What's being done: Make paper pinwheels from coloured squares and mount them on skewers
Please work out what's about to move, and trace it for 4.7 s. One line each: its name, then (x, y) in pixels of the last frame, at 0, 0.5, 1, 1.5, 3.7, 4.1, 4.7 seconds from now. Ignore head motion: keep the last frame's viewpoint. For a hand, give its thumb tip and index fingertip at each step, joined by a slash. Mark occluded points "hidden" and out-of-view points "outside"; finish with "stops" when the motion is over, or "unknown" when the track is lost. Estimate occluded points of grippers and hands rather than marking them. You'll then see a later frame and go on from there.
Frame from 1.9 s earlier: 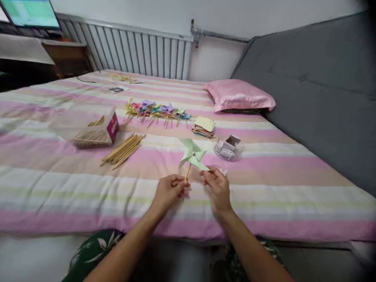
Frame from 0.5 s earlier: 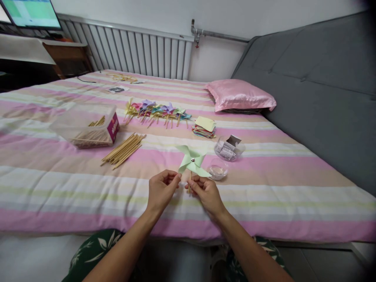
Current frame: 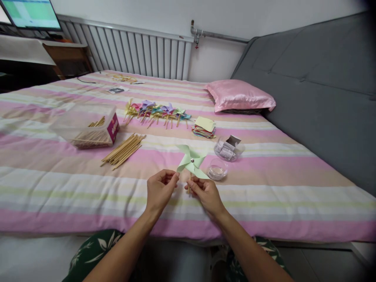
light green paper pinwheel on a skewer: (192, 162) (176, 175) (174, 173) (166, 166) (158, 114) (157, 109) (157, 109)
left hand: (180, 174)/(178, 176) (178, 173)/(175, 176) (174, 171)/(166, 180) (167, 167)/(166, 166) unknown
right hand: (189, 181)/(187, 186) (180, 195)/(179, 204) (180, 195)/(179, 194) (173, 193)/(174, 192) (159, 118)/(162, 118) (164, 113)/(166, 114) (205, 115)/(208, 114)

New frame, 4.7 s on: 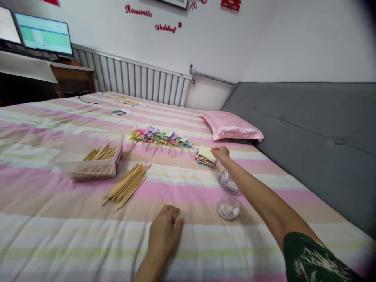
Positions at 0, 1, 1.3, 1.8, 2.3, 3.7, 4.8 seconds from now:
pale yellow paper square: (206, 153) (210, 153) (205, 151) (207, 162) (193, 213) (199, 210) (194, 209)
left hand: (178, 218)/(181, 213) (177, 218)/(181, 214) (178, 217)/(181, 214) (175, 211)/(174, 207) (176, 211)/(175, 205) (204, 228)/(197, 206) (193, 219)/(180, 201)
right hand: (213, 146)/(215, 146) (199, 152)/(203, 149) (207, 148)/(208, 148) (208, 166)/(205, 164) (204, 216)/(206, 202) (224, 215)/(232, 191) (205, 209)/(206, 201)

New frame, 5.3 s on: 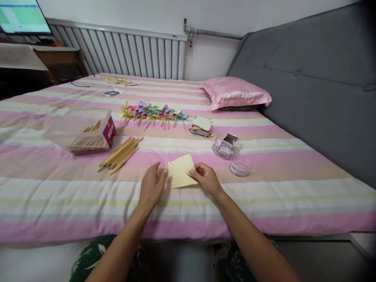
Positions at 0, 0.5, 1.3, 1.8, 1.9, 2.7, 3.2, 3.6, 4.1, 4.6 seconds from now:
pale yellow paper square: (182, 171) (184, 181) (183, 181) (183, 181) (183, 181) (183, 181) (184, 182) (183, 183) (181, 181) (179, 179)
left hand: (166, 170)/(160, 162) (162, 167)/(165, 163) (183, 189)/(185, 175) (182, 189)/(184, 175) (182, 190)/(183, 174) (181, 190)/(179, 173) (178, 181)/(172, 167) (177, 183)/(173, 166) (175, 177)/(166, 163) (176, 175)/(177, 172)
right hand: (191, 170)/(191, 172) (190, 171)/(189, 169) (180, 188)/(186, 171) (179, 189)/(187, 171) (179, 189)/(187, 171) (179, 190)/(188, 171) (196, 177)/(204, 164) (193, 179)/(200, 166) (192, 178)/(199, 165) (191, 177)/(191, 171)

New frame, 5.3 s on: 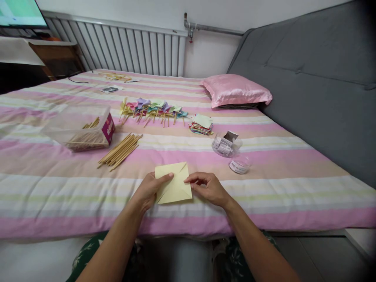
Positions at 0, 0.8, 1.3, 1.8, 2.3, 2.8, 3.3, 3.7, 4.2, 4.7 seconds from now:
pale yellow paper square: (173, 183) (176, 188) (175, 186) (176, 186) (177, 185) (177, 186) (177, 186) (177, 185) (178, 179) (184, 184)
left hand: (176, 175)/(177, 174) (177, 183)/(177, 184) (177, 183)/(176, 183) (179, 183)/(178, 183) (179, 180)/(179, 183) (180, 182)/(180, 184) (181, 185)/(180, 183) (181, 184)/(180, 181) (183, 178)/(180, 174) (182, 179)/(184, 181)
right hand: (191, 185)/(185, 183) (187, 188)/(186, 191) (188, 187)/(186, 182) (184, 188)/(185, 190) (183, 185)/(185, 187) (183, 184)/(186, 188) (184, 184)/(187, 187) (184, 184)/(188, 187) (184, 181)/(186, 181) (188, 182)/(187, 181)

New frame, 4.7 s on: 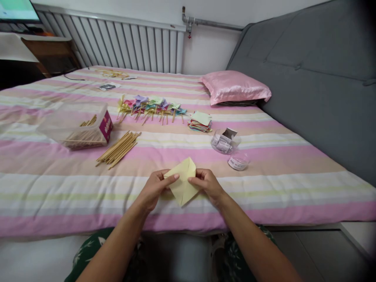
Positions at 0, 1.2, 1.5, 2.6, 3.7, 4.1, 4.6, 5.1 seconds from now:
pale yellow paper square: (183, 181) (169, 173) (172, 176) (178, 176) (179, 175) (178, 175) (177, 176) (180, 177)
left hand: (181, 176)/(183, 178) (168, 171)/(169, 169) (172, 174)/(173, 172) (180, 175)/(179, 175) (184, 177)/(182, 178) (182, 176)/(181, 177) (181, 176)/(179, 177) (183, 176)/(183, 176)
right hand: (187, 179)/(185, 178) (189, 178)/(186, 170) (184, 186)/(177, 184) (184, 176)/(187, 181) (184, 176)/(188, 182) (184, 177)/(188, 183) (183, 179)/(187, 180) (184, 178)/(184, 176)

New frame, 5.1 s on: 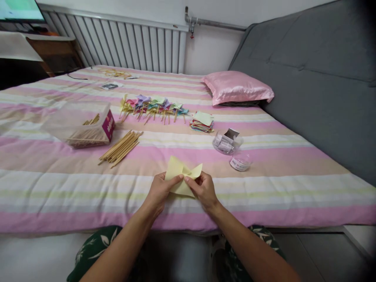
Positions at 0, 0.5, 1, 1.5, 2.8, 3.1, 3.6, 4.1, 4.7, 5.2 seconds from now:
pale yellow paper square: (182, 176) (185, 185) (184, 187) (181, 181) (179, 173) (181, 171) (181, 172) (181, 175) (186, 180) (183, 190)
left hand: (185, 175)/(184, 175) (185, 178)/(188, 180) (186, 183)/(185, 181) (182, 178)/(181, 174) (179, 173)/(178, 172) (182, 175)/(181, 174) (182, 175)/(180, 175) (181, 174)/(179, 173) (182, 175)/(182, 178) (184, 189)/(182, 190)
right hand: (186, 178)/(185, 176) (188, 180)/(186, 180) (185, 183)/(187, 185) (189, 176)/(189, 171) (185, 178)/(184, 180) (185, 177)/(185, 180) (185, 178)/(185, 181) (185, 179)/(190, 168) (187, 178)/(186, 178) (184, 189)/(185, 187)

